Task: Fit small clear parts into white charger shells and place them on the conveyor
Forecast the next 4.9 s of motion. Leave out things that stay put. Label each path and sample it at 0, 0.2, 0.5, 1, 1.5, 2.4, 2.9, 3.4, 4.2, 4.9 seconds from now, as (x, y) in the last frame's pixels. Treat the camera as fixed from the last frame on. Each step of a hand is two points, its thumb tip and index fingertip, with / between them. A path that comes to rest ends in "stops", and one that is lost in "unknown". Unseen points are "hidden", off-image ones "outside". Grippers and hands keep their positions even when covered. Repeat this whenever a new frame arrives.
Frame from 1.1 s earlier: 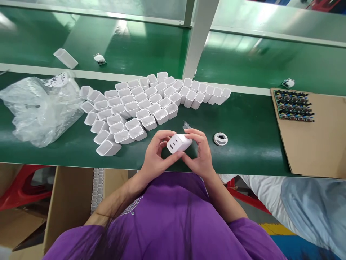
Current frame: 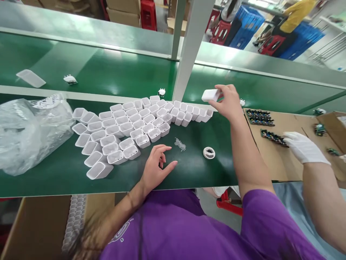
white charger shell: (211, 95) (200, 94) (191, 94) stops
white charger shell: (208, 114) (208, 114) (208, 114) (211, 126) (184, 160) (166, 160) (166, 160) (166, 163) (168, 162) (168, 156)
left hand: (174, 160)/(171, 150) (171, 157)/(168, 149) (170, 156)/(169, 149) (171, 158)/(171, 152) (177, 168)/(179, 150) (173, 165)/(169, 150) (175, 167)/(169, 151) (174, 171)/(172, 154) (176, 170)/(175, 152) (167, 159)/(166, 149)
right hand: (207, 104)/(210, 90) (199, 97)/(199, 88) (205, 106)/(202, 95) (208, 129)/(210, 118) (183, 166)/(183, 153) (188, 150)/(185, 150) (187, 149)/(187, 152) (176, 154)/(174, 154) stops

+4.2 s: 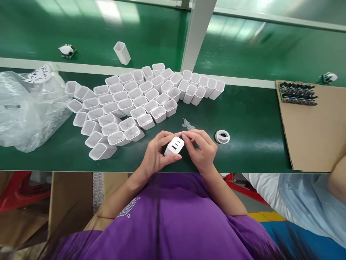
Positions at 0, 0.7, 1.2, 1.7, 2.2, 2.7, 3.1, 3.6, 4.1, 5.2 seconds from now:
white charger shell: (174, 147) (174, 139) (174, 139) (172, 138) (168, 146) (166, 147) (166, 149) (165, 152) (174, 143) (251, 31)
left hand: (182, 156)/(183, 134) (172, 143)/(172, 131) (178, 149)/(171, 133) (176, 148)/(169, 132) (170, 139)/(172, 133) (169, 140)/(171, 136) (170, 142)/(170, 138) (172, 146)/(171, 139) (171, 139)/(167, 131) (173, 133)/(172, 130)
right hand: (185, 134)/(180, 135) (185, 137)/(179, 136) (186, 138)/(180, 136) (183, 143)/(175, 135) (174, 142)/(172, 138) (172, 143)/(172, 140) (172, 145)/(171, 143) (172, 148)/(171, 145) (169, 150)/(179, 136) (220, 68)/(229, 45)

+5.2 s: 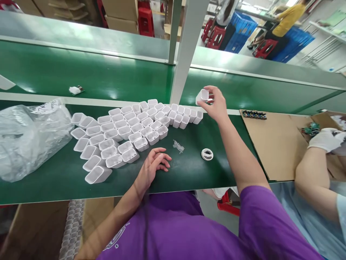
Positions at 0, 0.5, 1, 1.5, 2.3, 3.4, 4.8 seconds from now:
white charger shell: (203, 96) (185, 96) stops
white charger shell: (198, 117) (198, 117) (181, 149) (161, 154) (166, 161) stops
small clear plastic part: hidden hidden hidden hidden (177, 153) (173, 151) (170, 158)
left hand: (165, 153)/(164, 151) (165, 152)/(165, 150) (172, 165)/(169, 149) (162, 156)/(159, 143) (165, 159)/(168, 151) (167, 160)/(169, 152) (170, 165)/(170, 151)
right hand: (197, 104)/(201, 91) (194, 109)/(193, 100) (186, 145)/(183, 143) (186, 152)/(183, 151) (179, 153)/(177, 155) (177, 153)/(173, 153) (175, 164)/(169, 158)

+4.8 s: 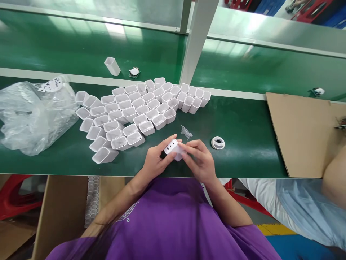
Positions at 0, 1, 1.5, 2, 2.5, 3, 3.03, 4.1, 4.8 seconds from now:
white charger shell: (174, 149) (166, 154) (167, 155) (172, 150) (170, 149) (170, 147) (170, 148) (196, 73) (196, 73)
white charger shell: (205, 99) (205, 99) (205, 99) (205, 99) (205, 99) (205, 99) (205, 99) (207, 97) (169, 138)
left hand: (177, 151)/(177, 137) (171, 151)/(172, 146) (171, 150)/(173, 146) (178, 154)/(174, 142) (169, 136)/(170, 139) (167, 135)/(170, 140) (167, 135)/(170, 140) (174, 139)/(176, 140) (168, 142)/(166, 134)
right hand: (183, 151)/(177, 144) (173, 152)/(170, 151) (174, 152)/(171, 150) (176, 156)/(178, 145) (165, 157)/(170, 141) (164, 157)/(168, 140) (165, 157)/(168, 141) (206, 99)/(205, 89) (193, 140)/(190, 136)

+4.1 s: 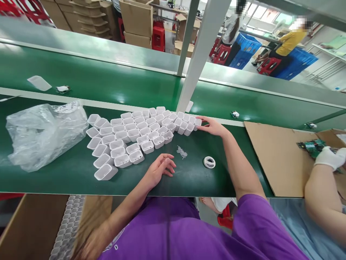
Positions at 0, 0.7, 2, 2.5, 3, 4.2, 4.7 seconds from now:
white charger shell: (198, 123) (166, 156) (167, 165) stops
left hand: (172, 157)/(173, 159) (167, 160)/(164, 153) (172, 165)/(169, 161) (175, 167)/(168, 158) (175, 172)/(169, 159) (178, 172)/(171, 159) (169, 164)/(171, 156)
right hand: (197, 125)/(197, 118) (187, 159)/(185, 155) (176, 161)/(172, 161) (176, 163)/(171, 162) (175, 167)/(171, 162) (178, 164)/(175, 164) (175, 173)/(171, 163)

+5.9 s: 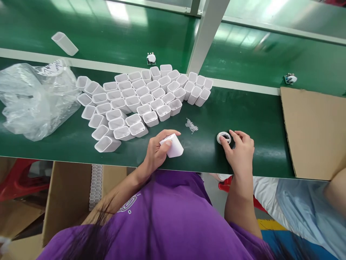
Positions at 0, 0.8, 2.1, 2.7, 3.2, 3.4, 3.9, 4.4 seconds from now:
white tape roll: (224, 138) (189, 143) (188, 142) (192, 142) (191, 141) (189, 140) (219, 133) hidden
left hand: (172, 138)/(179, 136) (177, 139)/(181, 136) (181, 145)/(182, 141) (179, 142)/(180, 137) (180, 142)/(180, 139) (180, 142)/(182, 140) (180, 141)/(180, 132) (169, 129)/(172, 130)
right hand: (222, 135)/(228, 130) (185, 139)/(184, 135) (187, 139)/(184, 137) (189, 136)/(185, 134) (188, 136)/(184, 134) (186, 137)/(183, 136) (215, 130)/(214, 124) (212, 136)/(211, 125)

